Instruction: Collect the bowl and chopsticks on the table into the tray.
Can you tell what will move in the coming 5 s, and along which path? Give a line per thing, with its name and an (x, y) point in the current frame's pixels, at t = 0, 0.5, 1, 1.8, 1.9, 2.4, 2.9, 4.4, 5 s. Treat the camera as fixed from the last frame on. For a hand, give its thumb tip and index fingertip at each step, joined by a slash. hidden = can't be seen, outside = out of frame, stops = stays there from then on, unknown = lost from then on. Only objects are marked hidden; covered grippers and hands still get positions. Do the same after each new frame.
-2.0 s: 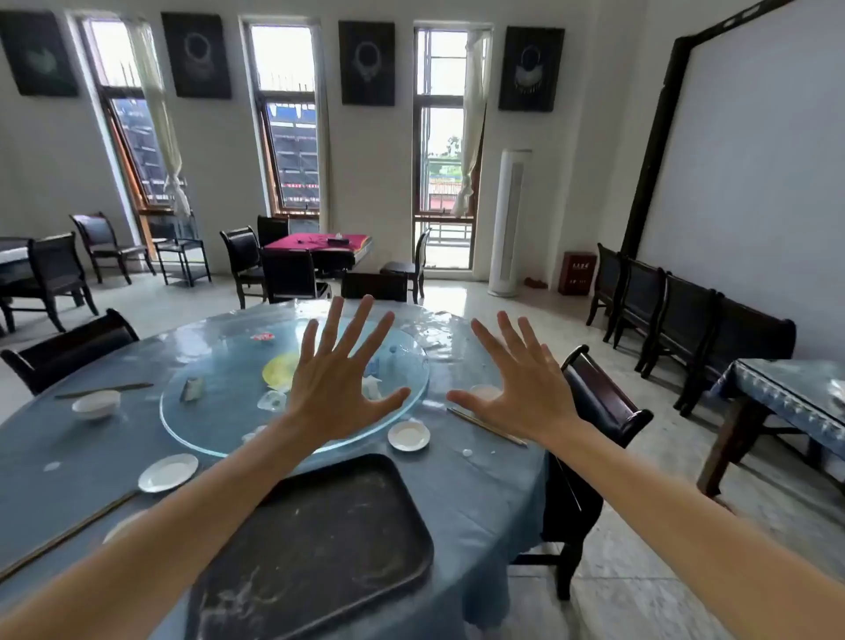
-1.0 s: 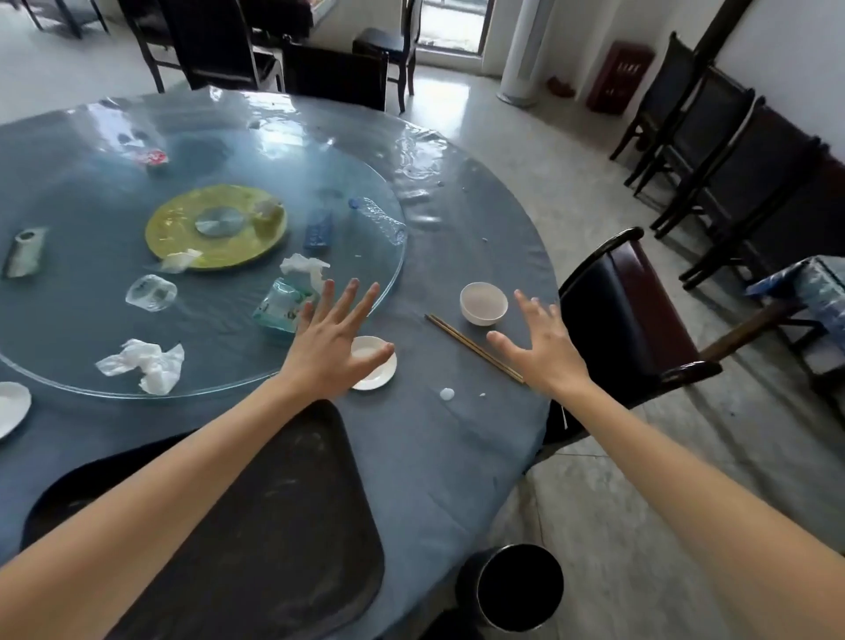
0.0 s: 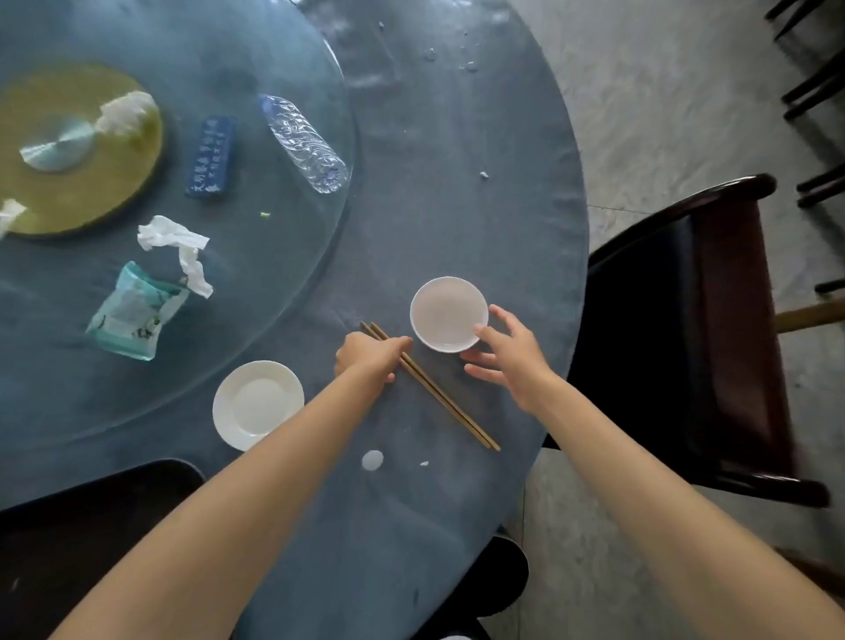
white bowl: (449, 314) (447, 308) (455, 311) (220, 634) outside outside outside outside outside
pair of wooden chopsticks: (430, 385) (424, 390) (390, 400) outside outside outside outside outside outside
left hand: (408, 341)/(390, 355) (408, 345)/(393, 351) (366, 322)/(388, 330) outside outside outside outside outside outside
right hand: (477, 329)/(490, 309) (470, 328)/(475, 302) (481, 333)/(484, 304) outside/(262, 579) outside outside outside outside outside

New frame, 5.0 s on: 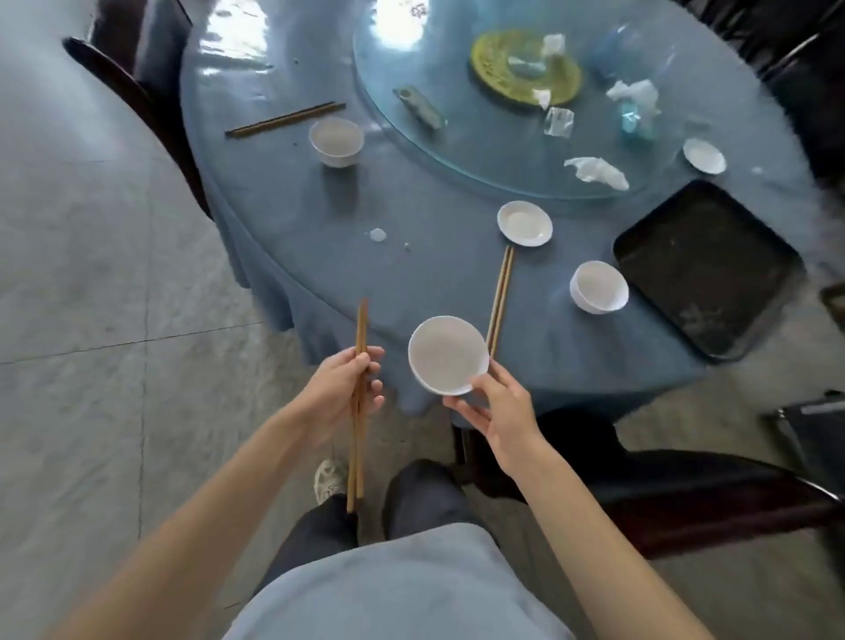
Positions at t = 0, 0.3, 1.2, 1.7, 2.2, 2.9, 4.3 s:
white bowl: (448, 354) (514, 322) (609, 287) (601, 287) (588, 282) (404, 224) (339, 133)
white bowl: (598, 286) (598, 286) (598, 286) (591, 288) (584, 289) (402, 233) hidden
pair of wooden chopsticks: (358, 406) (405, 343) (496, 294) (504, 297) (487, 293) (294, 252) (293, 104)
pair of wooden chopsticks: (500, 300) (500, 300) (500, 300) (503, 299) (488, 297) (295, 253) hidden
pair of wooden chopsticks: (285, 119) (285, 119) (285, 119) (285, 119) (285, 119) (285, 119) (309, 123)
left hand: (367, 358)/(384, 355) (425, 305)/(437, 312) (504, 278)/(499, 283) (509, 293)/(501, 293) (495, 278)/(495, 290) (305, 211)/(322, 223) (282, 116)/(284, 117)
right hand: (469, 382)/(471, 358) (528, 352)/(535, 331) (620, 310)/(618, 302) (620, 303)/(625, 297) (599, 303)/(598, 285) (414, 246)/(413, 224) (342, 142)/(359, 144)

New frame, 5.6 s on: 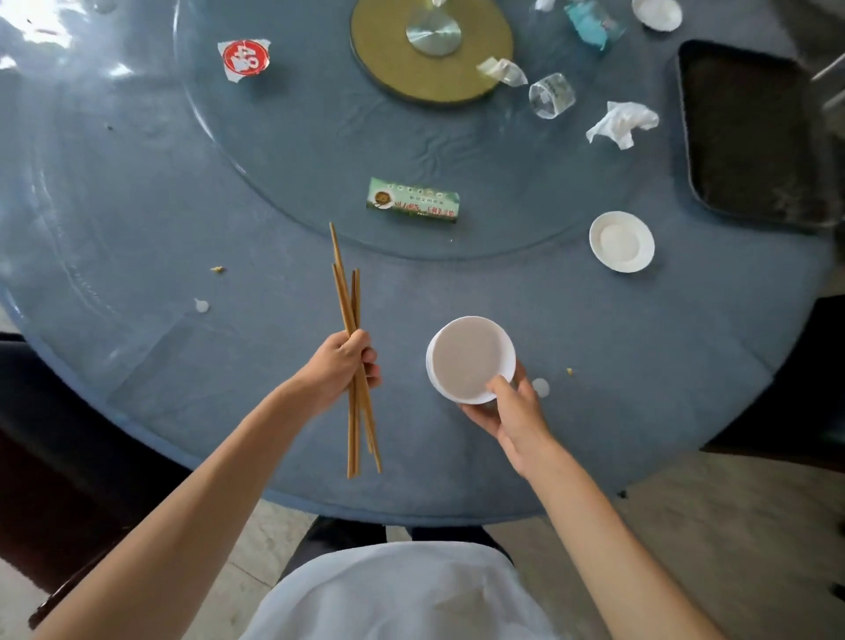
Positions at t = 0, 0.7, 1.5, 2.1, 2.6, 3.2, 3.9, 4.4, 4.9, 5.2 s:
white bowl: (471, 358) outside outside outside outside outside (784, 147) (755, 158) (769, 152) (769, 152)
pair of wooden chopsticks: (354, 363) (762, 557) outside outside outside outside outside outside outside outside
left hand: (368, 341)/(365, 350) (780, 494)/(763, 539) outside outside outside outside outside (802, 186)/(837, 196) (833, 165)/outside (833, 185)/outside
right hand: (490, 386)/(492, 354) outside outside outside outside outside (804, 139)/(773, 135) (779, 146)/(735, 139) outside outside

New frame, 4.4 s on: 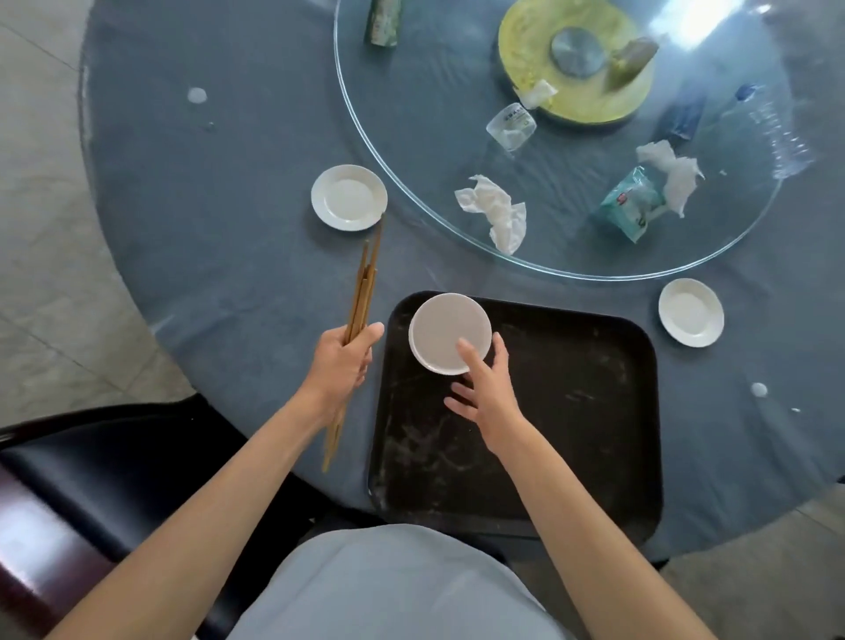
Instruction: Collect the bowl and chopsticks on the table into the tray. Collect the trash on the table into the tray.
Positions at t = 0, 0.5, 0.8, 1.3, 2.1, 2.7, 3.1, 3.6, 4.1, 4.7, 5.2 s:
pair of wooden chopsticks: (353, 346) (381, 308) (348, 316) (493, 289) (483, 428) (483, 417) (481, 417) (482, 399) stops
small white saucer: (349, 198) (349, 198) (349, 198) (349, 198) (349, 198) (349, 198) (349, 198) (349, 198) (350, 198) (450, 191) (682, 279)
left hand: (381, 325)/(356, 348) (389, 321)/(390, 316) (365, 328)/(361, 328) (470, 343)/(471, 354) (498, 438)/(491, 414) (480, 433)/(472, 408) (465, 424)/(460, 403) (359, 298)/(366, 304) (316, 203)/(304, 197) (412, 198)/(411, 182) (651, 283)/(657, 270)
right hand: (458, 344)/(487, 335) (328, 321)/(345, 281) (305, 323)/(324, 340) (479, 254)/(478, 303) (481, 406)/(495, 381) (488, 415)/(501, 385) (488, 410)/(503, 381) (504, 258)/(496, 251) (379, 210)/(380, 220) (486, 219)/(490, 202) (718, 313)/(721, 296)

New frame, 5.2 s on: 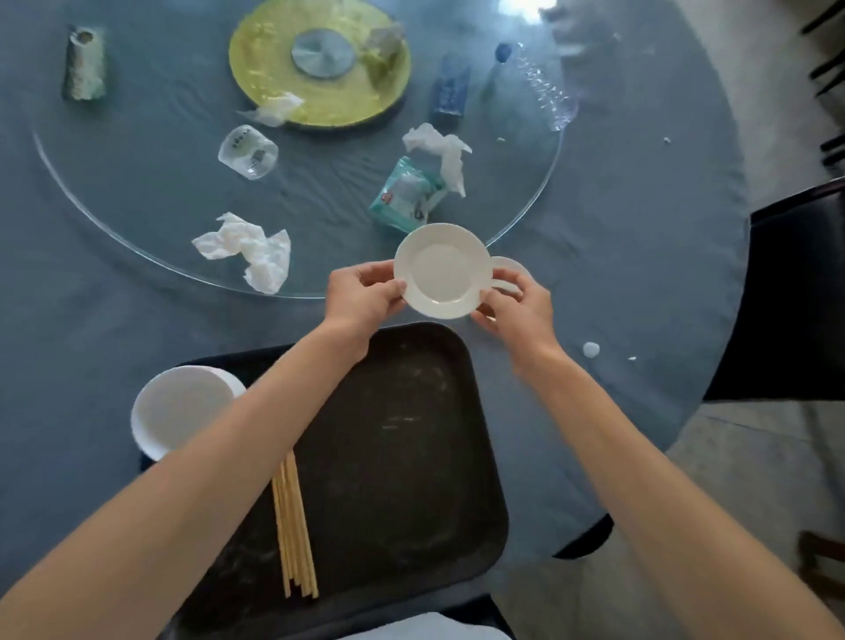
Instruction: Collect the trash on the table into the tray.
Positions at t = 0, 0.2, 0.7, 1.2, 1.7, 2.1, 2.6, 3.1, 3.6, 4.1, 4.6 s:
small white saucer: (442, 271) (499, 286) (505, 291) (504, 295) (427, 383) (264, 514) (225, 549) stops
small white saucer: (507, 277) (506, 281) (504, 289) (501, 299) (427, 385) (266, 516) (225, 552) hidden hidden hidden hidden
crumpled white tissue: (247, 251) (247, 251) (247, 251) (247, 251) (247, 251) (247, 251) (247, 251) (247, 251) (247, 251) (262, 233) (283, 234)
small clear plastic cup: (248, 152) (248, 152) (248, 152) (248, 152) (248, 152) (248, 152) (248, 152) (248, 152) (248, 152) (265, 141) (249, 179)
left hand: (405, 286)/(405, 270) (466, 302)/(465, 286) (477, 305)/(470, 289) (470, 300)/(469, 286) (391, 401)/(376, 380) (209, 552)/(201, 528) (159, 600)/(171, 575) (60, 477)/(68, 456) (204, 201)/(168, 135) (271, 139)/(276, 111) (243, 169)/(246, 144)
right hand: (485, 297)/(485, 277) (537, 307)/(536, 290) (536, 312)/(536, 292) (546, 310)/(537, 298) (478, 381)/(469, 363) (308, 500)/(306, 483) (273, 529)/(272, 509) (285, 445)/(289, 427) (254, 248)/(256, 198) (287, 251)/(274, 227) (305, 258)/(296, 237)

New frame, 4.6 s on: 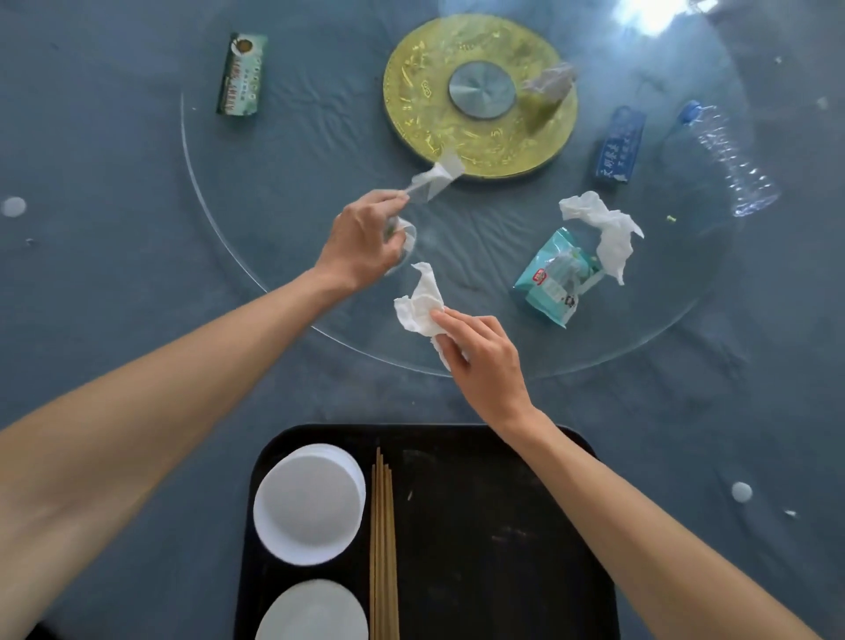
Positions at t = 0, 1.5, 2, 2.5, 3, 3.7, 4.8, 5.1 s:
crumpled white tissue: (425, 310) (544, 509) (544, 509) (544, 509) (544, 509) (544, 509) hidden hidden
crumpled white tissue: (606, 230) (606, 230) (605, 217) (615, 236) (593, 388) (524, 570) hidden hidden
teal plastic packet: (558, 277) (558, 277) (571, 270) (556, 281) (515, 437) (463, 594) hidden hidden
small clear plastic cup: (400, 243) (459, 526) (459, 526) (459, 526) (459, 526) (459, 526) hidden hidden
clear plastic wrapper: (434, 177) (505, 454) (505, 454) (505, 454) (505, 454) (505, 454) hidden hidden
left hand: (396, 232)/(402, 201) (582, 418)/(563, 334) (580, 288)/(571, 227) (556, 302)/(557, 248) (519, 466)/(507, 399) (482, 626)/(451, 569) (590, 154)/(596, 89) (573, 100)/(578, 52)
right hand: (443, 339)/(438, 315) (642, 371)/(653, 328) (611, 253)/(606, 214) (632, 274)/(627, 241) (613, 430)/(612, 387) (528, 629)/(528, 571) (719, 186)/(743, 139) (701, 166)/(715, 127)

